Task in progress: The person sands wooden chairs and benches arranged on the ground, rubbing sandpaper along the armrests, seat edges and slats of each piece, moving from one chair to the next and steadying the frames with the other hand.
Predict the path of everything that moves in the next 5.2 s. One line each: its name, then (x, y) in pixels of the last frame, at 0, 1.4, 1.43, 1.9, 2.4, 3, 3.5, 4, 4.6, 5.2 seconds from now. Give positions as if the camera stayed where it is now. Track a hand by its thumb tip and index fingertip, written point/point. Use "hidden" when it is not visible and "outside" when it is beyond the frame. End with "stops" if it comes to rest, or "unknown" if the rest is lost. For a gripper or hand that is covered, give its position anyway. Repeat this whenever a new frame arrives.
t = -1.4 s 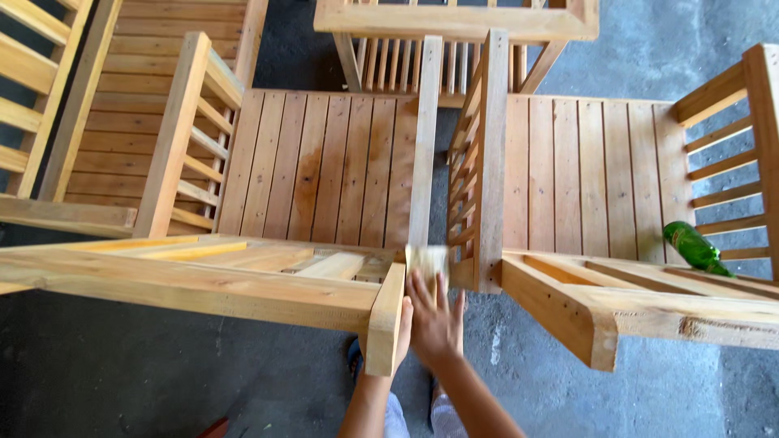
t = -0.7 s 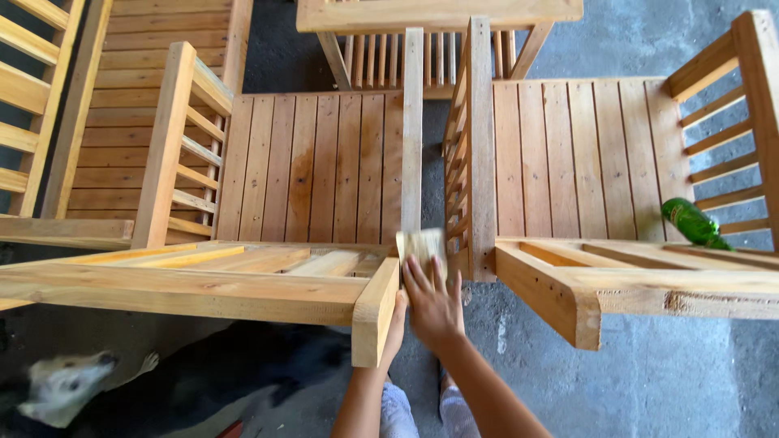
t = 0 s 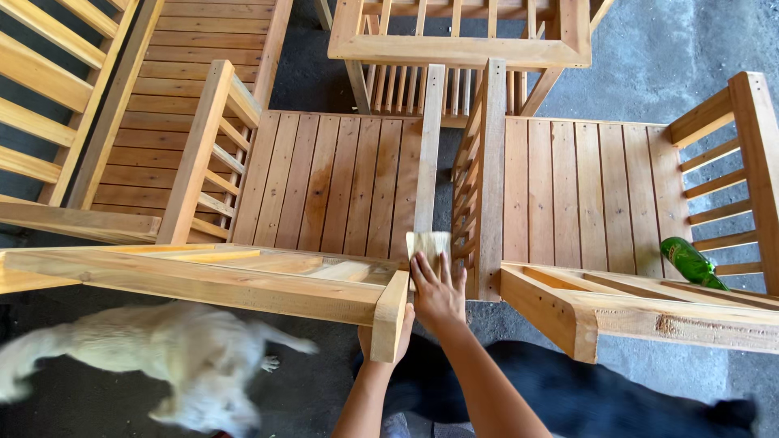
sandpaper sheet, tan on one side and dark on the other: (428, 253) (423, 259) (422, 251) (438, 254) (440, 264) (440, 278) (457, 308) (432, 238) (423, 299) (443, 260)
left hand: (410, 308)/(401, 297) (401, 305)/(386, 287) (401, 305)/(386, 287) (419, 306)/(401, 285) (419, 309)/(400, 290) (417, 308)/(398, 288) (419, 306)/(399, 286) (416, 307)/(405, 294) (419, 326)/(406, 305) (395, 325)/(414, 318)
right hand: (420, 298)/(415, 262) (415, 295)/(410, 264) (415, 293)/(409, 261) (432, 310)/(423, 270) (428, 308)/(424, 271) (425, 315)/(421, 282) (445, 340)/(443, 310) (426, 259)/(436, 230) (424, 316)/(432, 279) (420, 286)/(430, 253)

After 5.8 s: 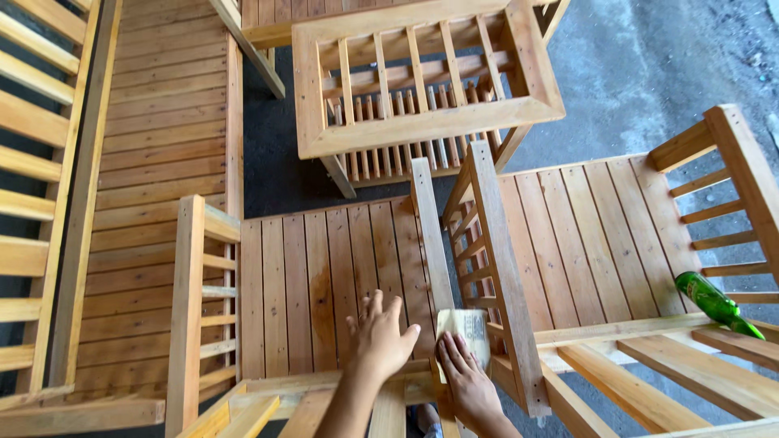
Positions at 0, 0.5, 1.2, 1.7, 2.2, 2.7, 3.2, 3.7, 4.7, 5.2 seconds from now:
sandpaper sheet, tan on one side and dark on the other: (464, 337) (447, 280) (454, 309) (447, 321) (465, 313) (647, 367) (655, 375) (452, 371) outside outside
left hand: (417, 328)/(395, 298) (412, 334)/(390, 286) (406, 329)/(386, 285) (399, 323)/(381, 282) (440, 357)/(413, 324) (488, 386)/(455, 346) (394, 390)/(392, 347) (317, 432)/(333, 392) (396, 382)/(408, 352) (391, 398)/(401, 367)
right hand: (448, 375)/(438, 335) (434, 320)/(431, 283) (430, 352)/(435, 342) (445, 367)/(441, 328) (496, 336)/(481, 306) (610, 408)/(597, 366) (640, 414)/(636, 369) (448, 370)/(431, 372) outside outside

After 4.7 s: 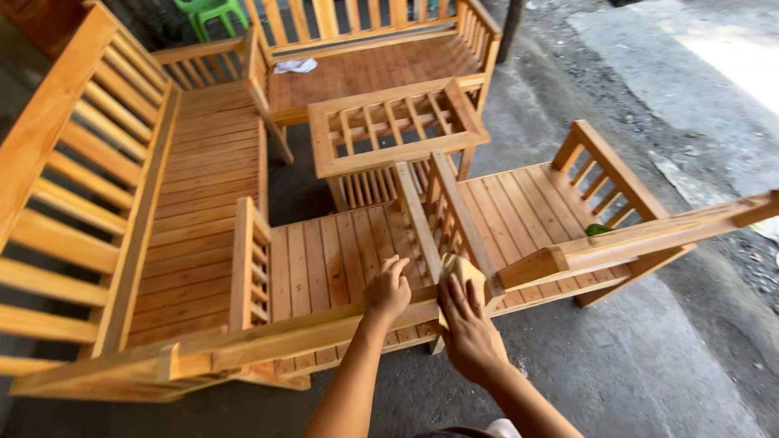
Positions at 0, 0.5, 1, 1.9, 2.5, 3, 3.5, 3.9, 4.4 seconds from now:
sandpaper sheet, tan on one side and dark on the other: (461, 281) (466, 300) (543, 250) (512, 280) (536, 236) (528, 164) (491, 206) (505, 248) (490, 233)
left hand: (400, 275)/(405, 259) (397, 286)/(402, 273) (464, 270)/(477, 252) (473, 275)/(480, 268) (514, 231)/(511, 226) (516, 158)/(520, 159) (490, 201)/(490, 205) (552, 267)/(530, 245) (517, 245)/(491, 231)
right hand: (437, 317)/(440, 282) (480, 335)/(479, 300) (530, 291)/(538, 254) (520, 312)/(518, 263) (567, 227)/(549, 232) (551, 158)/(540, 159) (543, 185)/(533, 184) (530, 245)/(533, 247) (500, 241)/(514, 255)

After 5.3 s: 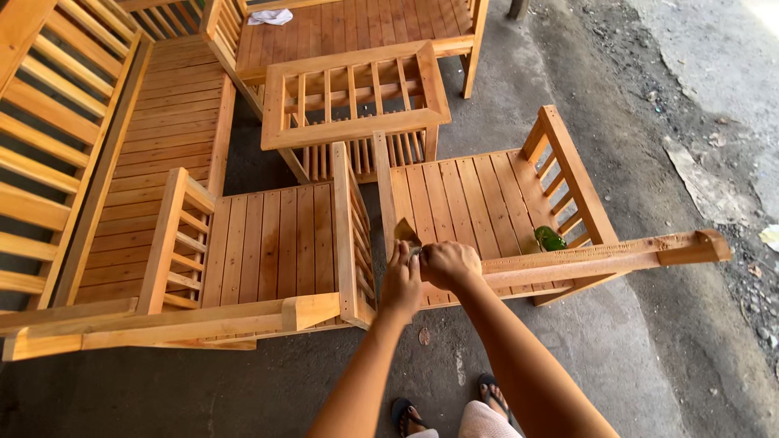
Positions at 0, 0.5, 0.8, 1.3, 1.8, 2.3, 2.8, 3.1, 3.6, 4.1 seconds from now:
sandpaper sheet, tan on one side and dark on the other: (407, 236) (389, 241) (381, 260) (374, 260) (375, 265) (368, 274) (374, 304) (385, 247) (389, 268) (396, 263)
left hand: (415, 255)/(404, 239) (404, 265)/(388, 240) (400, 293)/(384, 263) (393, 284)/(367, 262) (381, 270)/(378, 259) (374, 286)/(370, 280) (371, 306)/(368, 296) (393, 271)/(372, 251) (403, 279)/(394, 265) (404, 268)/(404, 271)
right hand: (419, 255)/(429, 267) (418, 255)/(428, 257) (413, 256)/(422, 260) (414, 255)/(423, 264) (414, 255)/(423, 260) (412, 254)/(426, 265) (412, 255)/(424, 264) (413, 256)/(426, 268) (407, 263)/(426, 264) (401, 269)/(426, 265)

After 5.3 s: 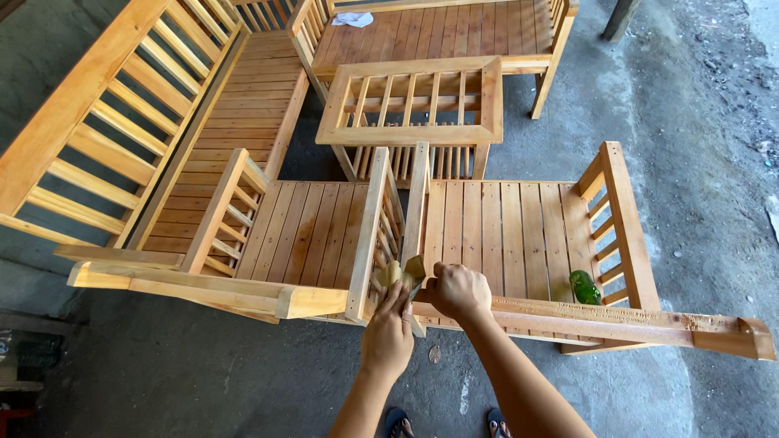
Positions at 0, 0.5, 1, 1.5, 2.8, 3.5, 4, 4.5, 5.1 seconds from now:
sandpaper sheet, tan on one side and dark on the other: (402, 275) (407, 265) (398, 269) (403, 269) (399, 267) (401, 306) (364, 276) (408, 268) (413, 295)
left hand: (412, 297)/(408, 279) (404, 286)/(400, 267) (411, 284)/(406, 279) (413, 280)/(412, 275) (403, 290)/(399, 272) (403, 351)/(398, 320) (340, 298)/(351, 285) (401, 264)/(418, 256) (425, 275)/(444, 263)
right hand: (424, 282)/(441, 283) (434, 277)/(444, 283) (434, 275)/(444, 284) (423, 282)/(441, 284) (416, 285)/(438, 283) (431, 275)/(439, 278) (424, 281)/(416, 271) (431, 287)/(429, 257) (400, 331)/(429, 290)

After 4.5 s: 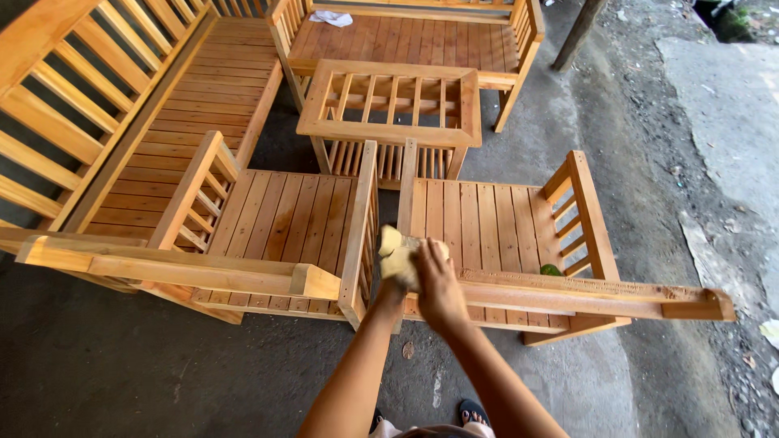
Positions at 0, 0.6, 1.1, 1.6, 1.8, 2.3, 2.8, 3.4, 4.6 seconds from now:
sandpaper sheet, tan on one side and dark on the other: (407, 255) (416, 280) (417, 275) (420, 279) (421, 280) (418, 265) (412, 253) (409, 258) (408, 249)
left hand: (397, 252)/(412, 246) (420, 263)/(437, 253) (424, 268)/(438, 264) (414, 270)/(427, 263) (420, 283)/(423, 268) (408, 283)/(421, 271) (381, 274)/(420, 275) (383, 269)/(418, 272) (381, 266)/(419, 276)
right hand: (431, 273)/(430, 244) (403, 314)/(432, 274) (407, 308)/(429, 270) (413, 302)/(429, 266) (414, 300)/(425, 264) (412, 290)/(423, 257) (404, 289)/(429, 254) (403, 283)/(425, 249) (397, 289)/(421, 256)

